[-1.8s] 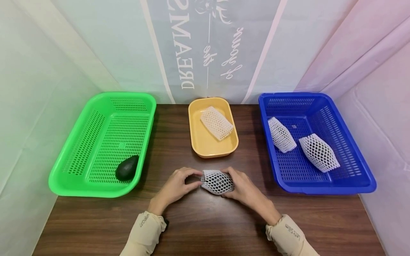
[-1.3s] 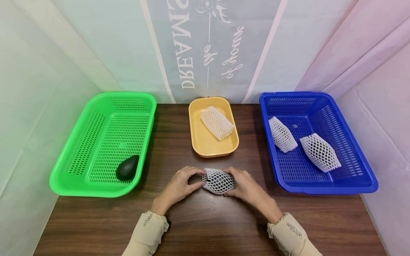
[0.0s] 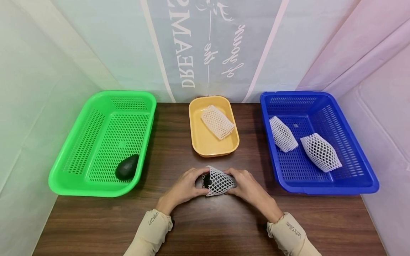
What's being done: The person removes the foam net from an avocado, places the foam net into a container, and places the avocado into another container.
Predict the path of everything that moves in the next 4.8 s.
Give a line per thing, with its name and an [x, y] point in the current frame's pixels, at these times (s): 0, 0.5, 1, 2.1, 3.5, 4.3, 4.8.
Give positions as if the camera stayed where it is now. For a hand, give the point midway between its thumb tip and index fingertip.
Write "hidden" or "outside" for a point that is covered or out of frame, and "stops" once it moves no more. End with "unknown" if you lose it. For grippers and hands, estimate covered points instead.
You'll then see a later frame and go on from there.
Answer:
dark green avocado: [215, 181] [213, 181] [209, 182] [202, 179] [177, 168] [165, 162] [158, 157]
white foam net: [220, 181] [219, 181] [219, 182] [219, 179] [230, 163] [228, 143] [222, 136]
left hand: [212, 182] [213, 182] [212, 183] [207, 181] [180, 170] [166, 165] [158, 160]
right hand: [227, 185] [226, 184] [226, 183] [232, 181] [245, 165] [241, 146] [234, 139]

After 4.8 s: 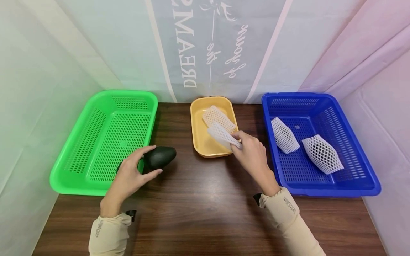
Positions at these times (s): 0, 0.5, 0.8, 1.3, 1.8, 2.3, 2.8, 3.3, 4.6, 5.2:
dark green avocado: [160, 157] [147, 154] [137, 155] [121, 158] [111, 160] [111, 161] [112, 165] [114, 167] [91, 163] [91, 163]
white foam net: [224, 137] [217, 133] [215, 134] [216, 140] [213, 137] [211, 140] [211, 141] stops
left hand: [159, 160] [147, 159] [135, 159] [118, 162] [109, 162] [109, 164] [110, 167] [112, 168] [131, 159] [142, 163]
right hand: [236, 140] [229, 137] [226, 138] [226, 139] [225, 136] [222, 141] [223, 140] [227, 140] [234, 140] [250, 139]

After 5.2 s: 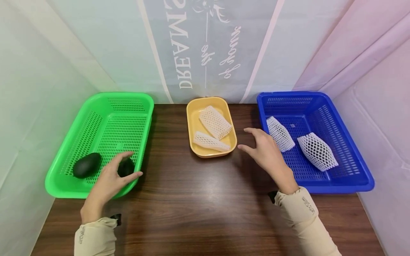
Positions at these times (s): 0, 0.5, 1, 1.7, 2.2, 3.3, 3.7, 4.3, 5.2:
dark green avocado: [279, 134] [279, 134] [279, 134] [279, 134] [279, 134] [278, 132] [277, 132] [277, 132] [288, 122]
white foam net: [279, 134] [279, 134] [279, 134] [279, 134] [279, 134] [276, 131] [276, 131] [276, 132] [287, 121]
right hand: [246, 138] [259, 136] [274, 135] [288, 136] [289, 135] [284, 132] [281, 133] [282, 132] [294, 124]

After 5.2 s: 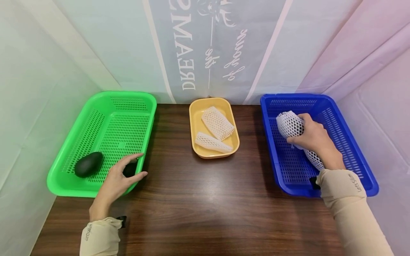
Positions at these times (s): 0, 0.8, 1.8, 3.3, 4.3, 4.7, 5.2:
dark green avocado: [291, 127] [278, 126] [256, 141] [223, 172] [216, 181] stops
white foam net: [290, 126] [276, 125] [254, 140] [222, 171] [215, 181] stops
left hand: [146, 165] [146, 165] [148, 164] [163, 166] [190, 178] [200, 181] [206, 182]
right hand: [297, 128] [284, 128] [262, 142] [229, 174] [221, 182] [224, 182] [224, 183]

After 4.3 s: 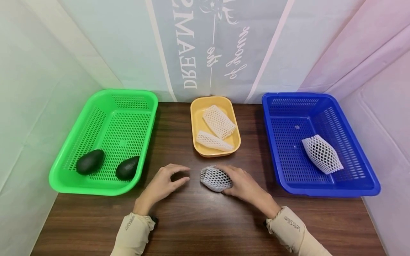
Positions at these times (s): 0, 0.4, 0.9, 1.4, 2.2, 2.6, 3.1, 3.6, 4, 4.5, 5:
dark green avocado: [217, 179] [216, 179] [215, 180] [213, 180] [206, 180] [205, 180] [201, 179] [195, 176] [188, 170] [175, 163] [163, 157]
white foam net: [216, 179] [215, 179] [216, 180] [215, 180] [214, 181] [214, 181] [215, 179] [220, 174] [224, 166] [230, 151] [230, 144]
left hand: [191, 176] [201, 179] [207, 181] [207, 181] [208, 181] [209, 182] [206, 182] [199, 178] [191, 173] [178, 166] [163, 160]
right hand: [222, 181] [225, 180] [225, 182] [225, 183] [224, 184] [224, 182] [226, 181] [232, 176] [235, 169] [242, 154] [242, 148]

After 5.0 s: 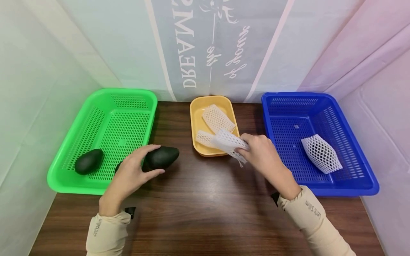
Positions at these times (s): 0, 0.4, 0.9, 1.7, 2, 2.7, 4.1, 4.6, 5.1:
dark green avocado: [162, 157] [150, 154] [137, 152] [128, 153] [125, 153] [115, 154] [112, 162] stops
white foam net: [230, 144] [230, 136] [227, 127] [220, 123] [218, 123] [215, 126] [212, 130] stops
left hand: [163, 160] [149, 158] [136, 156] [128, 156] [126, 155] [114, 156] [113, 161] stops
right hand: [242, 147] [240, 139] [238, 130] [230, 125] [227, 127] [225, 131] [224, 136] stops

